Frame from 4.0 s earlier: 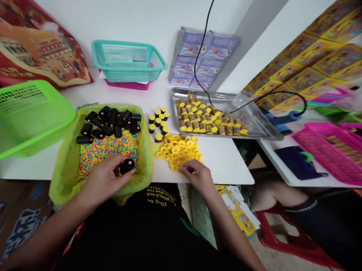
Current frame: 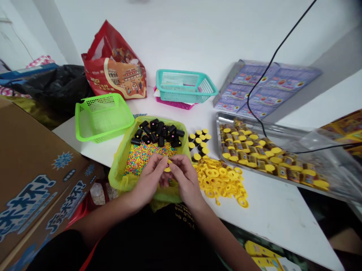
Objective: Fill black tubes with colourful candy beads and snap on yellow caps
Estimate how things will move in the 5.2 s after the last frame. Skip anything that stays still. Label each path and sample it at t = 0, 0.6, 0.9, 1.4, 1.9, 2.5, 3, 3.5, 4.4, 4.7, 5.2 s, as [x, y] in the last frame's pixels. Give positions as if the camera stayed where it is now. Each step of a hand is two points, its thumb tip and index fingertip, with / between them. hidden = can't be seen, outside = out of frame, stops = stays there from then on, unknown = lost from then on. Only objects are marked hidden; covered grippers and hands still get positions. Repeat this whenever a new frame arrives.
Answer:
black tube: [167, 172] [167, 169] [174, 169] [172, 173] [177, 172] [196, 152] hidden hidden hidden hidden hidden
yellow cap: [168, 166] [169, 164] [171, 164] [172, 167] [178, 166] hidden hidden hidden hidden hidden hidden
yellow cap: hidden hidden hidden hidden hidden hidden hidden hidden [217, 182] [182, 174] [169, 167]
left hand: [168, 158]/[166, 165] [170, 159]/[168, 161] [171, 161]/[166, 160] [173, 164]/[168, 166] [179, 161]/[172, 164] [159, 149]/[159, 150] [167, 153]/[165, 148] [144, 162]/[149, 163] [165, 172]/[169, 166] [176, 179]/[174, 172] [167, 174]/[168, 168]
right hand: [170, 163]/[172, 162] [167, 169]/[170, 162] [165, 172]/[169, 161] [169, 167]/[170, 164] [172, 172]/[175, 164] [195, 147]/[196, 144] [205, 150]/[206, 150] [217, 188]/[218, 190] [212, 179]/[213, 181] [185, 168]/[185, 173] [170, 160]/[171, 165]

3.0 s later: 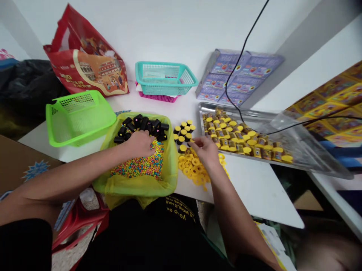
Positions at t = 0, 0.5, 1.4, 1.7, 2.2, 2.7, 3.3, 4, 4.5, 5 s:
black tube: hidden hidden [148, 165] [155, 168] [148, 165] [147, 165] [150, 171] [149, 172] [146, 165] [151, 168]
yellow cap: hidden hidden [201, 170] [166, 167] [153, 162] [151, 162] [153, 169] [151, 170] [147, 158] [151, 162]
left hand: [153, 148]/[151, 143] [130, 161]/[135, 162] [149, 168]/[152, 162] [162, 174]/[159, 167] [153, 170]/[153, 164] [152, 169]/[150, 165] [151, 158]/[148, 167] [148, 160]/[146, 171] [143, 153]/[142, 164] [149, 161]/[149, 167]
right hand: [189, 141]/[191, 141] [203, 175]/[204, 177] [196, 168]/[197, 170] [168, 161]/[169, 166] [154, 155]/[155, 160] [150, 156]/[150, 161] [150, 155]/[150, 162] [149, 158]/[151, 160] [146, 170]/[147, 158] [147, 161]/[152, 160]

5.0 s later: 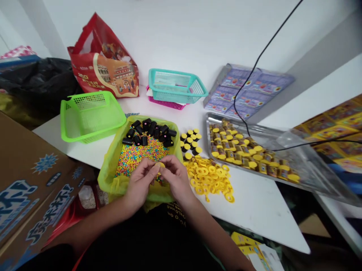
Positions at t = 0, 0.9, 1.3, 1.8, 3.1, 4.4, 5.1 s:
black tube: [160, 172] [193, 153] hidden hidden hidden hidden hidden
yellow cap: [161, 166] [194, 148] hidden hidden hidden hidden hidden
black tube: hidden hidden hidden [142, 167] [141, 165] [149, 171] [148, 175]
yellow cap: hidden hidden hidden hidden [195, 184] [153, 168] [153, 168]
left hand: [160, 165]/[157, 171] [134, 146]/[133, 145] [133, 147]/[134, 143] [139, 170]/[143, 168] [139, 168]/[146, 166] [162, 178]/[153, 171] [152, 163]/[151, 169]
right hand: [157, 164]/[161, 164] [192, 150]/[193, 146] [191, 151]/[193, 151] [196, 164]/[197, 165] [192, 185]/[192, 180] [155, 171]/[153, 171] [153, 170]/[151, 169]

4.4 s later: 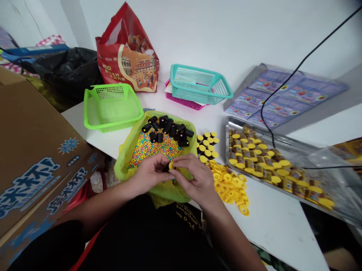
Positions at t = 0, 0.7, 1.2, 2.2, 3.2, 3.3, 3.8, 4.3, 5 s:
black tube: [166, 168] [166, 171] [171, 165] [170, 170] [171, 167] [170, 168] [176, 169] [173, 168] [176, 163]
yellow cap: [171, 166] [171, 165] [177, 158] [173, 164] [173, 159] [172, 161] [176, 163] [175, 162] [178, 159]
left hand: [179, 177]/[170, 169] [172, 160]/[168, 166] [172, 161]/[170, 161] [173, 158]/[164, 168] [171, 155]/[165, 165] [171, 156]/[165, 166] [176, 156]/[169, 166] [177, 157]/[168, 166] [178, 155]/[172, 161]
right hand: [173, 169]/[172, 168] [170, 167]/[170, 166] [171, 164]/[172, 157] [171, 159]/[174, 162] [170, 165]/[169, 150] [170, 165]/[167, 151] [173, 167]/[174, 163] [172, 168]/[171, 163] [171, 167]/[170, 156]

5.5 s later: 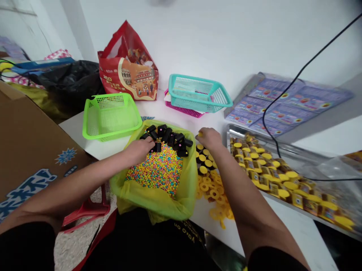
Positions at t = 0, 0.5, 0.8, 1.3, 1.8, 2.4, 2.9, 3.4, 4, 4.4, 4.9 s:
black tube: hidden [146, 159] [151, 164] [163, 175] [169, 184] [162, 181] [167, 185] [167, 189] [164, 184] [167, 183] [167, 188]
yellow cap: hidden hidden hidden [200, 191] [183, 191] [170, 179] [169, 178] [168, 182] [165, 177] [168, 177] [169, 182]
left hand: [144, 151]/[152, 149] [143, 159]/[145, 158] [151, 168]/[152, 170] [165, 181]/[164, 175] [174, 190]/[176, 187] [174, 182]/[167, 184] [171, 171]/[167, 178] [173, 175]/[164, 181] [166, 169]/[160, 177] [168, 168]/[163, 176] [170, 173]/[162, 182]
right hand: [199, 136]/[199, 132] [205, 138]/[207, 134] [211, 192]/[213, 195] [199, 194]/[199, 194] [188, 188]/[188, 196] [169, 176]/[174, 181] [169, 174]/[175, 177] [169, 176]/[173, 176] [169, 170]/[168, 172] [175, 173]/[171, 172] [166, 177]/[173, 176]

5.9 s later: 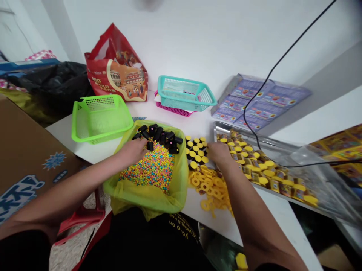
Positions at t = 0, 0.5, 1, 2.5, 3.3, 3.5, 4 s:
black tube: [200, 154] [208, 155] stops
yellow cap: [201, 149] [210, 152] stops
black tube: [150, 145] [148, 153] [147, 160] [151, 173] [156, 175] [157, 180] [152, 180]
yellow cap: hidden hidden hidden [193, 169] [176, 169] [172, 169] [157, 175]
left hand: [148, 150]/[146, 148] [146, 159]/[149, 150] [143, 162]/[148, 155] [157, 180]/[151, 174] [161, 184]/[157, 172] [161, 187]/[158, 175] [159, 186]/[155, 176]
right hand: [212, 153]/[208, 149] [198, 163]/[201, 164] [205, 178]/[206, 180] [194, 171]/[194, 177] [179, 173]/[179, 175] [175, 172]/[175, 176] [156, 184]/[152, 176]

